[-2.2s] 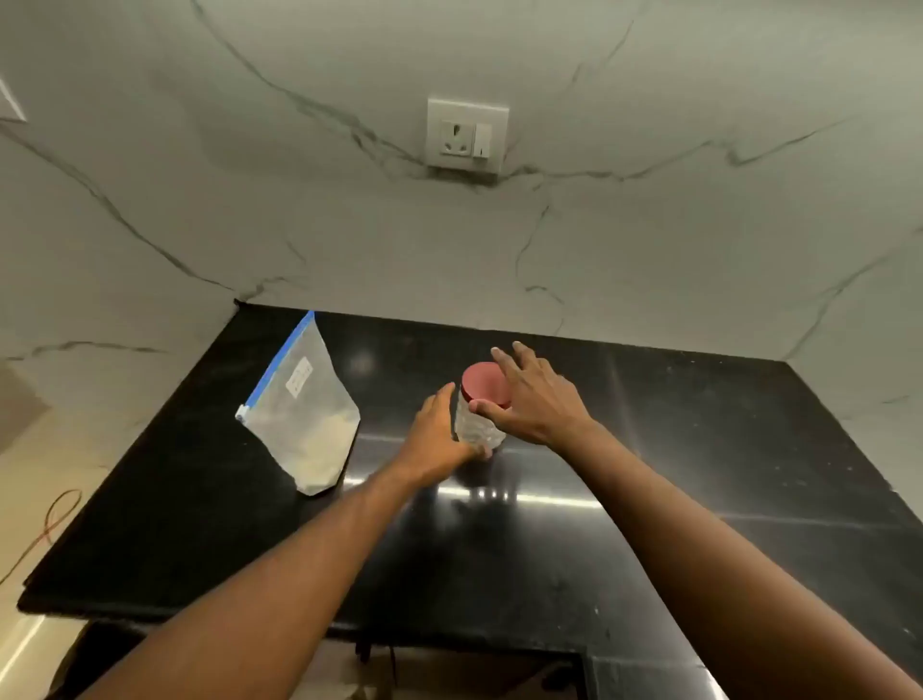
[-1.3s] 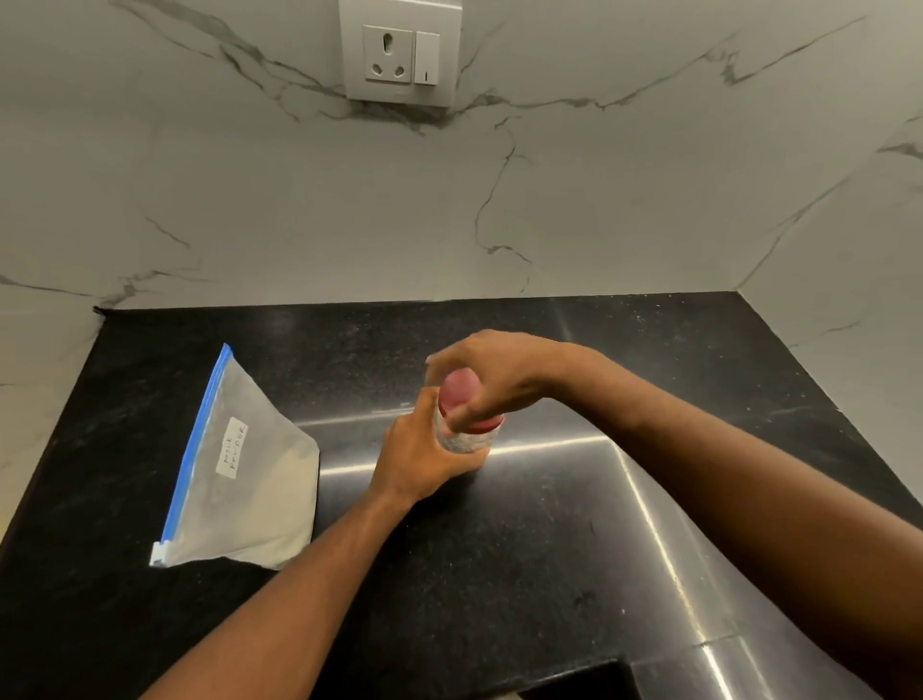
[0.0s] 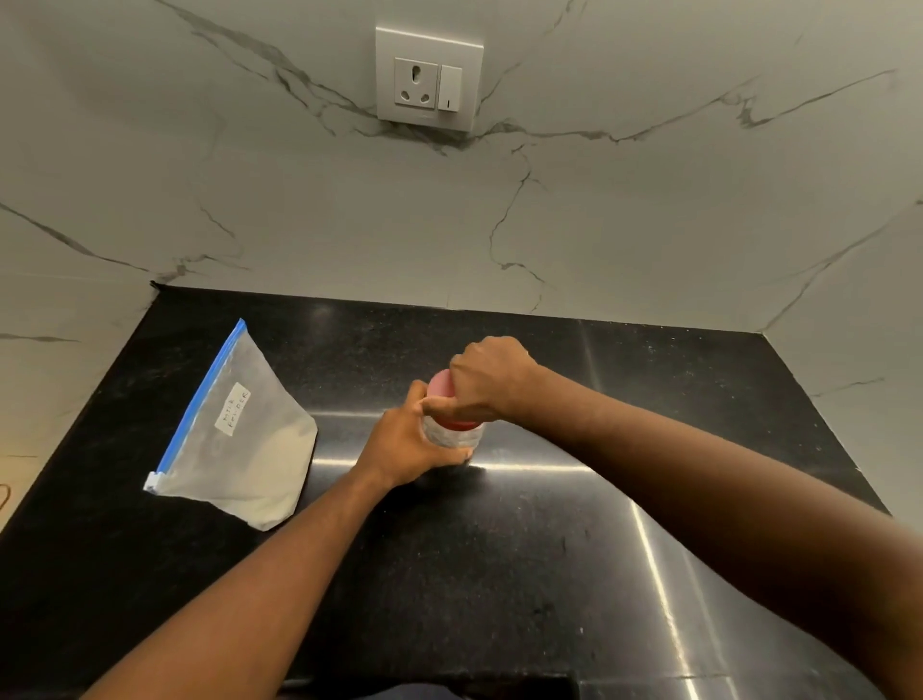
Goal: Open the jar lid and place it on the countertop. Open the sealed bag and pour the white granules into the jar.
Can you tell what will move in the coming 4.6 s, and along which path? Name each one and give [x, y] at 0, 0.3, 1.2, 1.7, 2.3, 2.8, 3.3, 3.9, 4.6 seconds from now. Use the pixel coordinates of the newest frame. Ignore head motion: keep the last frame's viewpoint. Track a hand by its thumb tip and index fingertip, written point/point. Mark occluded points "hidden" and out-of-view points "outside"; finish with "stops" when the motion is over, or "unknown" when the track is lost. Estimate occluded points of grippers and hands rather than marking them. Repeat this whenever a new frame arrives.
red jar lid: [453, 398] [447, 401] [522, 429] [510, 434] stops
clear zip bag with blue seal: [236, 436] [236, 436] [236, 436] [254, 415] [260, 439] [257, 437] [254, 442] [257, 446] [247, 444]
left hand: [474, 454]/[442, 392] [475, 455]/[441, 390] [466, 474]/[406, 402] [266, 459]/[247, 443] [162, 499]/[101, 448] [163, 489]/[106, 478] [153, 487]/[123, 458] [139, 472]/[130, 452] [88, 460]/[111, 446]
right hand: [416, 404]/[472, 379] [463, 420]/[409, 379] [506, 442]/[522, 440] [285, 440]/[279, 422] [174, 453]/[142, 456] [148, 469]/[138, 467] [156, 452]/[148, 442] [206, 414]/[168, 401] [230, 338]/[234, 310]

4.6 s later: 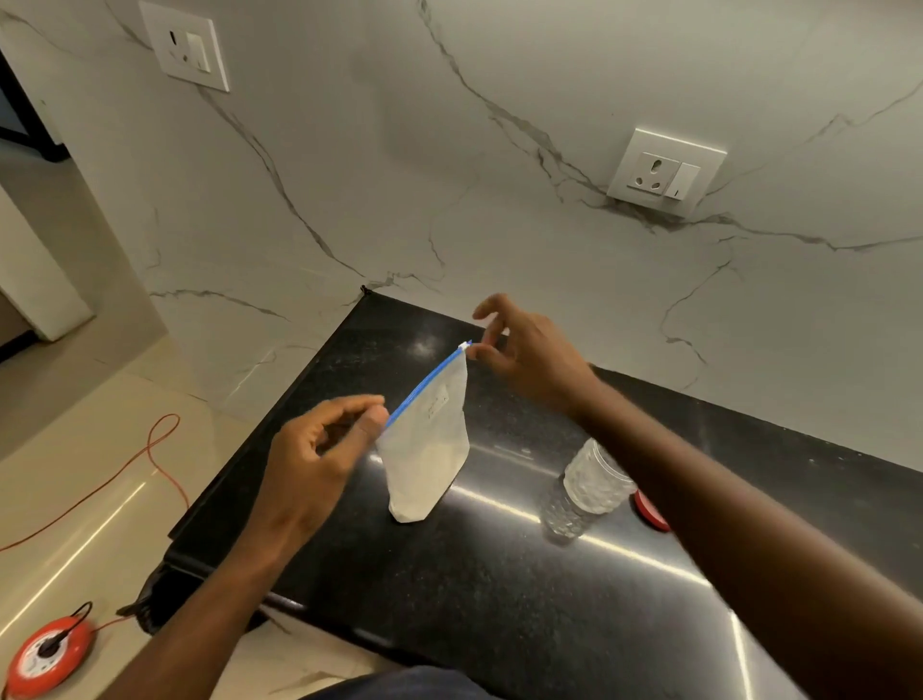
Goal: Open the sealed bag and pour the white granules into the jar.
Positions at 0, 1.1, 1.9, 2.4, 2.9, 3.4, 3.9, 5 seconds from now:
clear zip bag with blue seal: [427, 436] [430, 442] [432, 444] [432, 442] [439, 448] [452, 439] [582, 382] [739, 443]
left hand: [383, 411]/[386, 405] [417, 399]/[430, 406] [423, 403]/[431, 413] [390, 375]/[386, 385] [454, 383]/[444, 405] [500, 395]/[489, 403] [645, 317]/[620, 339] [684, 377]/[696, 390]
right hand: [470, 346]/[475, 324] [432, 387]/[431, 399] [440, 395]/[438, 401] [492, 409]/[487, 426] [473, 419]/[466, 426] [519, 447]/[518, 438] [653, 443]/[652, 438] [896, 449]/outside

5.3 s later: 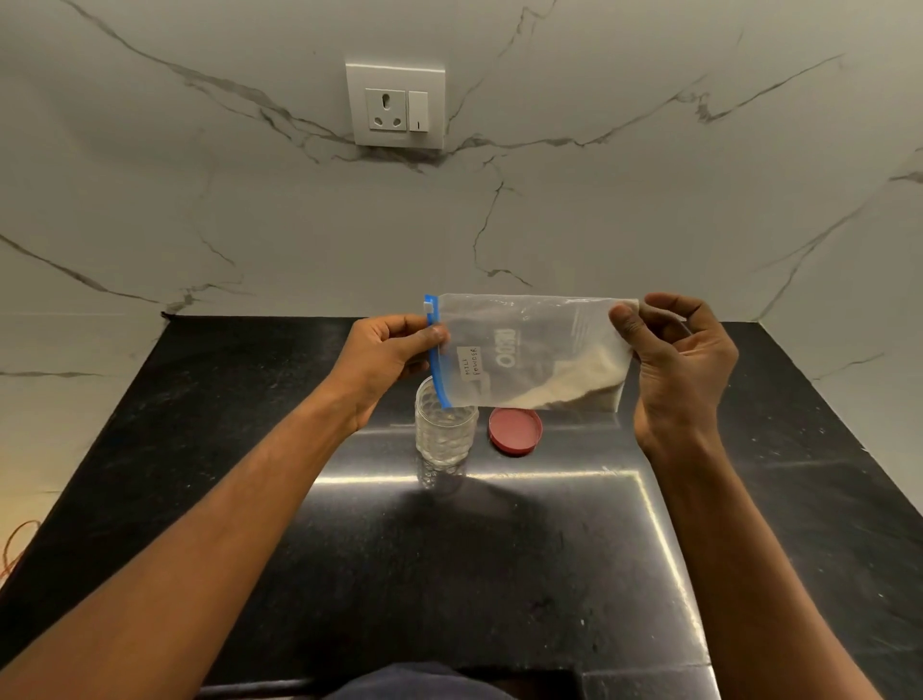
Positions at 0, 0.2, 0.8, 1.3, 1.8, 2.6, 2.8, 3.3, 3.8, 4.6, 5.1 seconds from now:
clear zip bag with blue seal: [528, 354] [526, 350] [516, 344] [502, 337] [498, 346] [510, 354] [510, 356] [497, 353] [497, 340] stops
left hand: [439, 331]/[444, 330] [436, 331]/[439, 327] [425, 335]/[428, 329] [417, 341]/[422, 334] [423, 349]/[401, 341] [577, 308]/[580, 312] [576, 313]/[576, 313] [428, 383]/[406, 353] [414, 361]/[398, 311] [412, 367]/[395, 319] [417, 368]/[397, 316]
right hand: [618, 312]/[647, 301] [614, 304]/[639, 298] [591, 284]/[614, 276] [573, 279]/[589, 273] [569, 285]/[587, 274] [567, 369]/[600, 324] [575, 358]/[578, 359] [564, 352]/[570, 354] [558, 318]/[565, 333] [549, 318]/[562, 335] [554, 316]/[568, 328]

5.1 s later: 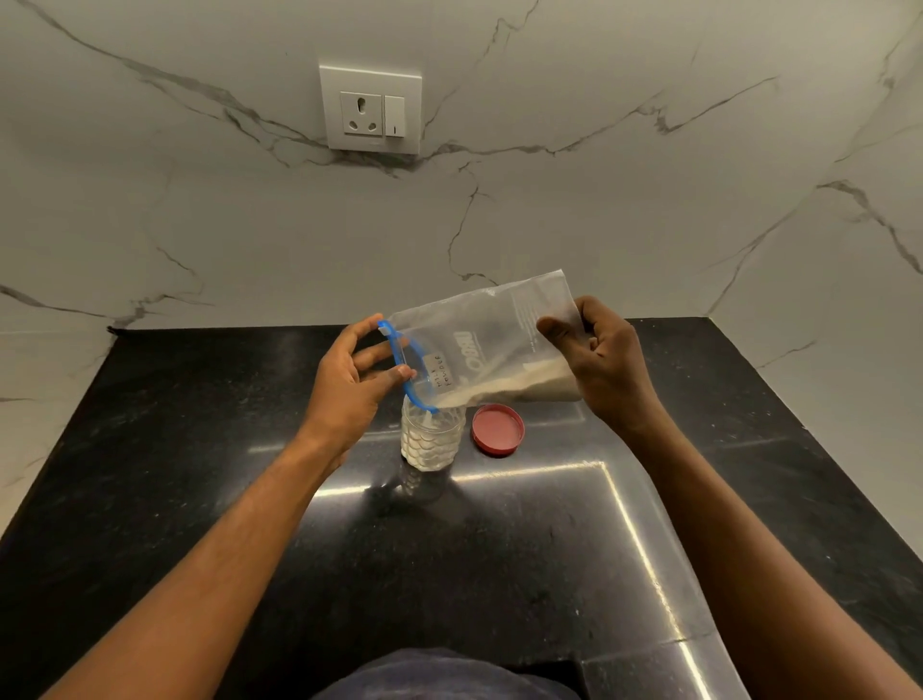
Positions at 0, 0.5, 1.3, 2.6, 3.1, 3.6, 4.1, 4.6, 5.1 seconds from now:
left hand: [406, 376]/[383, 324] [404, 373]/[374, 312] [411, 367]/[366, 310] [407, 369]/[378, 323] [405, 371]/[374, 325] [403, 368]/[377, 324] [401, 371]/[378, 327] [401, 373]/[383, 329] [403, 379]/[388, 340]
right hand: [544, 319]/[556, 330] [540, 317]/[557, 329] [542, 308]/[552, 316] [532, 306]/[530, 319] [529, 298]/[536, 321] [526, 297]/[525, 320] [526, 293]/[527, 316] [524, 296]/[536, 323] [508, 306]/[527, 319]

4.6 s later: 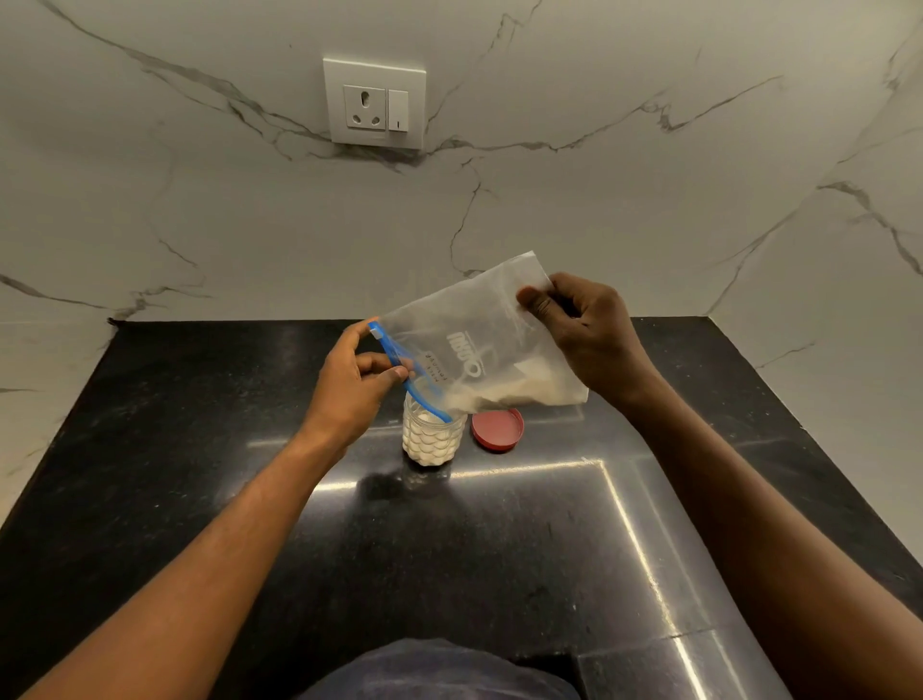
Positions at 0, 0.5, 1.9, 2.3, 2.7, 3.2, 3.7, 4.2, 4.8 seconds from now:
clear zip bag with blue seal: [479, 342] [477, 347] [470, 367] [466, 351] [457, 338] [454, 341] [456, 336] [452, 351] [453, 337]
left hand: [402, 367]/[385, 323] [404, 374]/[389, 334] [394, 378]/[390, 355] [395, 378]/[389, 357] [391, 383]/[384, 360] [393, 385]/[384, 365] [392, 385]/[385, 361] stops
right hand: [526, 291]/[538, 319] [510, 301]/[529, 314] [551, 372]/[577, 333] [561, 355]/[573, 352] [532, 359]/[559, 321] [507, 351]/[528, 342] [508, 343]/[521, 338] [492, 293]/[503, 284] [485, 368]/[504, 308]

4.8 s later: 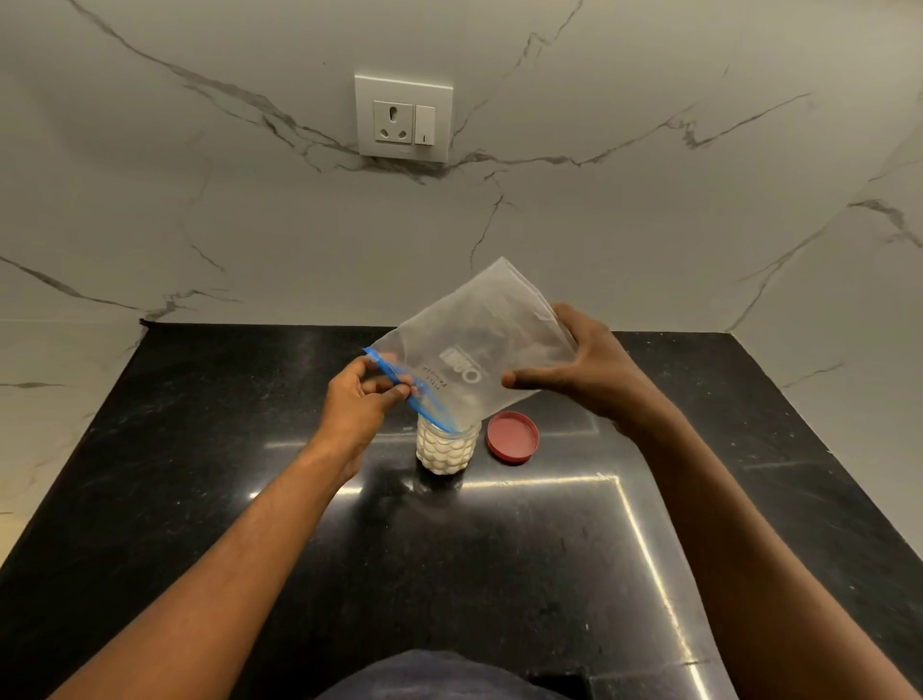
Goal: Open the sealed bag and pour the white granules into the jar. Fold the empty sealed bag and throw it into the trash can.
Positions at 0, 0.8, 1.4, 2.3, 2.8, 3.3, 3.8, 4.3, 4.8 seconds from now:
clear zip bag with blue seal: [472, 348] [472, 356] [478, 363] [482, 344] [509, 342] [327, 419] [307, 461] [339, 438] [279, 428]
left hand: [405, 390]/[399, 364] [408, 394]/[402, 369] [409, 395]/[402, 369] [411, 385]/[403, 356] [413, 308]/[416, 300] [339, 348]/[344, 331] [309, 387]/[319, 362] [225, 402]/[230, 394] [258, 449]/[272, 421]
right hand: [504, 380]/[523, 320] [513, 365]/[526, 353] [529, 360]/[535, 351] [542, 361]/[553, 345] [572, 343]/[569, 337] [392, 360]/[390, 332] [333, 375]/[316, 379] [391, 331]/[378, 339] [324, 436]/[341, 399]

